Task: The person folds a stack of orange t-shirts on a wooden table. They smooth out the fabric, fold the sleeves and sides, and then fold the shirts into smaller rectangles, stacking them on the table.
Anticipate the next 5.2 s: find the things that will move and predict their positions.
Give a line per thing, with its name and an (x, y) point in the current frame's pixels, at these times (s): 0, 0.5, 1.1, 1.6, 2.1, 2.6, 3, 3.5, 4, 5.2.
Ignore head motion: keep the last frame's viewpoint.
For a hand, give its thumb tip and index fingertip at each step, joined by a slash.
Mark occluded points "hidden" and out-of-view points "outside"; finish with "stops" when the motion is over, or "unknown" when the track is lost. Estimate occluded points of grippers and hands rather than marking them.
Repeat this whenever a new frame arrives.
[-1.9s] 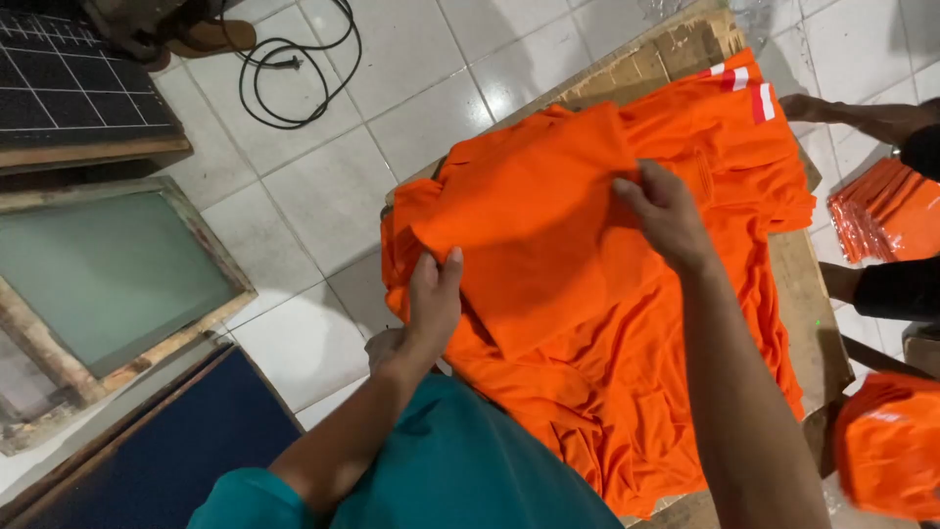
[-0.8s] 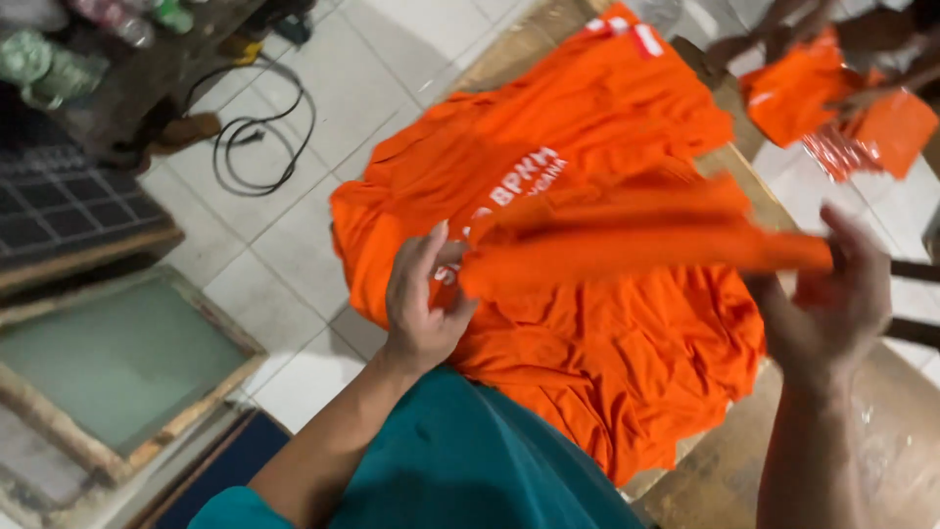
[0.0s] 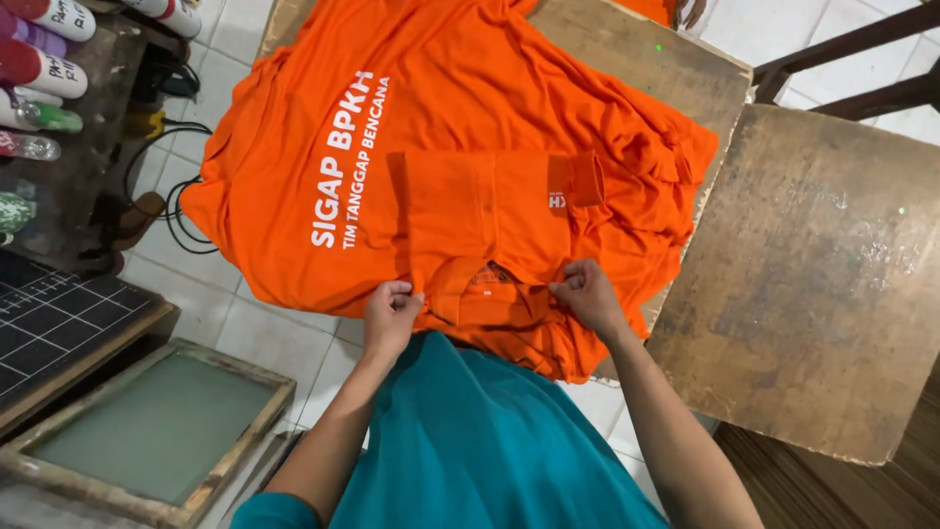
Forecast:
orange long-sleeved collared shirt: (492, 235) (487, 230) (483, 228) (514, 226) (488, 198) (512, 224) (489, 226) (475, 240) (494, 241) (808, 310)
left hand: (420, 295)/(410, 289) (432, 290)/(418, 264) (449, 298)/(437, 289) (467, 195)/(474, 160) (535, 226)/(541, 199) (517, 185)/(503, 177) (462, 189)/(466, 155) (427, 234)/(409, 242) (445, 250)/(439, 244) (735, 345)/(711, 323)
right hand: (554, 287)/(572, 271) (529, 298)/(537, 273) (528, 291)/(544, 284) (602, 167)/(610, 142) (614, 175)/(628, 166) (575, 209)/(574, 185) (534, 207)/(541, 182) (550, 221)/(558, 234) (558, 230)/(572, 230) (875, 411)/(875, 399)

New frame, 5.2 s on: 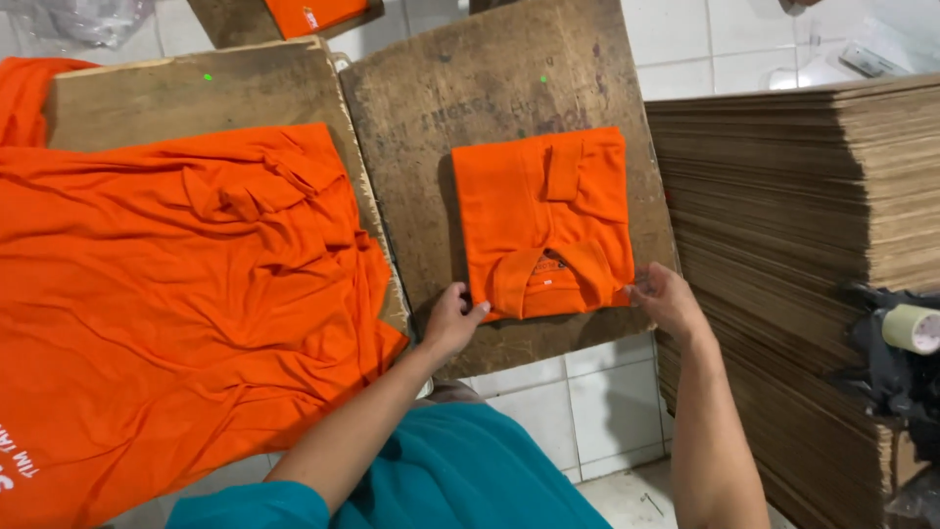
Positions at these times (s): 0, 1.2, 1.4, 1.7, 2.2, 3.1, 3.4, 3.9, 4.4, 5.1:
orange shirt with white lettering: (147, 316) (147, 316) (147, 316) (171, 311) (147, 326) (130, 341) (129, 339) (140, 330) (155, 317) (132, 329)
left hand: (488, 305)/(470, 290) (274, 452)/(282, 429) (176, 499)/(186, 471) outside outside outside outside outside outside outside
right hand: (629, 292)/(631, 276) (397, 379)/(388, 354) (338, 421)/(357, 380) (373, 398)/(388, 390) (395, 420)/(400, 423) (379, 432)/(387, 444) (336, 429)/(360, 387) (314, 438)/(334, 434) (402, 467)/(410, 470) (317, 472)/(322, 471)

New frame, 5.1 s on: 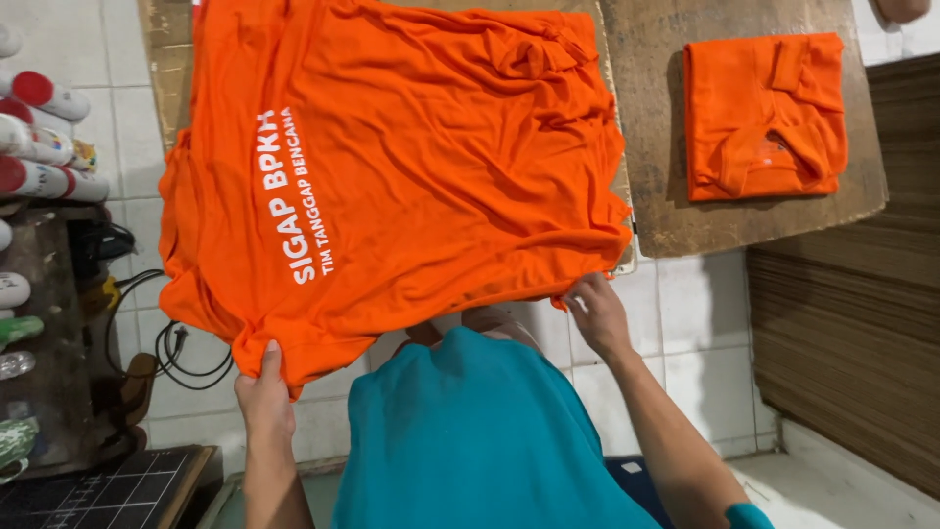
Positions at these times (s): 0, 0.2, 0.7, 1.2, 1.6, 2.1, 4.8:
orange shirt with white lettering: (399, 169) (402, 169) (405, 167) (409, 166) (406, 171) (400, 173) (252, 71)
left hand: (273, 343)/(270, 334) (268, 352)/(266, 346) (267, 352)/(263, 344) (274, 344)/(269, 335) (277, 358)/(273, 351) (282, 357)/(282, 355) outside
right hand: (564, 297)/(569, 295) (589, 293)/(594, 296) (722, 355)/(708, 342) (608, 286)/(606, 278) (604, 306)/(599, 278) (592, 292)/(602, 275) (751, 209)/(750, 205)

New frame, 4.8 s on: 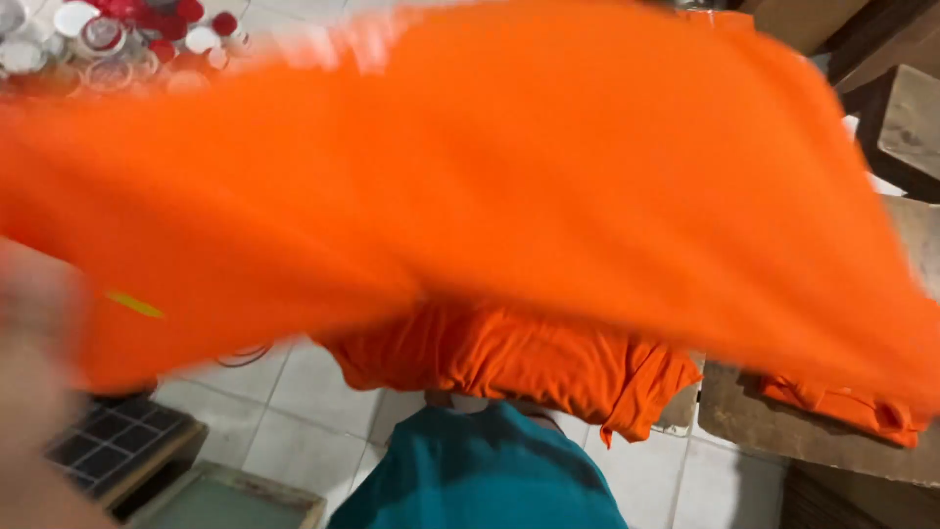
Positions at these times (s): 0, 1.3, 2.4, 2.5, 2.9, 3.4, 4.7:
orange shirt with white lettering: (514, 184) (507, 289) (535, 247) (536, 248) (538, 241) (539, 240) (528, 250)
left hand: (127, 295)/(88, 273) (330, 420)/(326, 442) (374, 180)/(365, 181) (373, 175)/(364, 178) (369, 177)/(358, 198) (413, 119)/(404, 144) (375, 177)/(375, 176)
right hand: (852, 433)/(852, 429) (668, 460)/(677, 482) (700, 186)/(707, 189) (698, 188)/(707, 193) (710, 176)/(729, 189) (714, 178)/(729, 197) (720, 208)/(715, 219)

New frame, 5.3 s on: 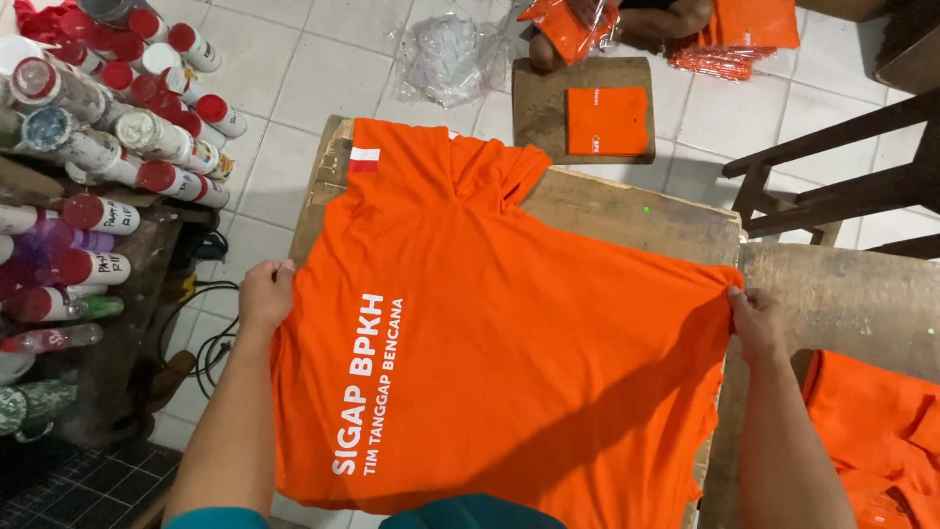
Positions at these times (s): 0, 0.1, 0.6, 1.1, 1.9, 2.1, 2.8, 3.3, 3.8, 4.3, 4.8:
orange shirt with white lettering: (492, 367) (493, 371) (493, 374) (484, 371) (489, 385) (495, 379) (495, 374) (498, 371) (483, 366) (500, 355) (513, 357)
left hand: (289, 263)/(295, 281) (297, 254)/(303, 275) (326, 247)/(317, 259) (309, 314)/(302, 316) (275, 327)/(280, 318) (268, 329)/(273, 315) (258, 346)/(259, 321) (302, 286)/(304, 301) (303, 274)/(301, 285) (298, 258)/(299, 282) (331, 235)/(323, 241)
right hand: (732, 287)/(734, 307) (727, 285)/(735, 305) (728, 287)/(728, 294) (714, 363)/(712, 373) (698, 447)/(698, 456) (698, 443)/(698, 451) (693, 437)/(705, 454) (720, 357)/(736, 386) (722, 300)/(728, 319) (742, 284)/(743, 298) (742, 285)/(744, 300)

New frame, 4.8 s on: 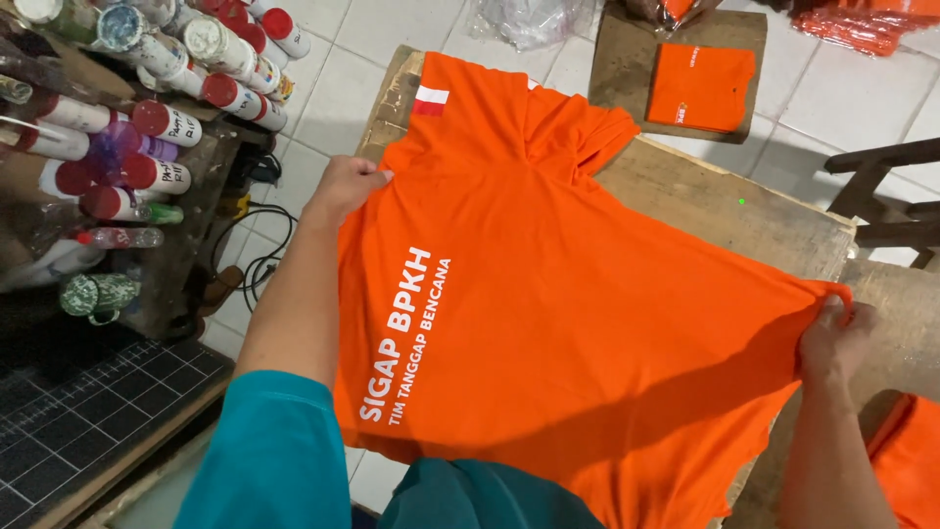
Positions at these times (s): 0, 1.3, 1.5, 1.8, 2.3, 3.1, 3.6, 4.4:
orange shirt with white lettering: (558, 331) (536, 359) (530, 364) (524, 368) (523, 358) (516, 339) (512, 342) (515, 377)
left hand: (387, 171)/(377, 176) (287, 362)/(283, 383) (267, 358)/(273, 363) (277, 391)/(281, 397) (280, 399)/(280, 403) (301, 401)/(303, 413) (336, 479)/(334, 478) outside
right hand: (839, 298)/(836, 314) (702, 514)/outside (691, 524)/outside outside outside outside (710, 516)/(723, 503) (694, 526)/outside

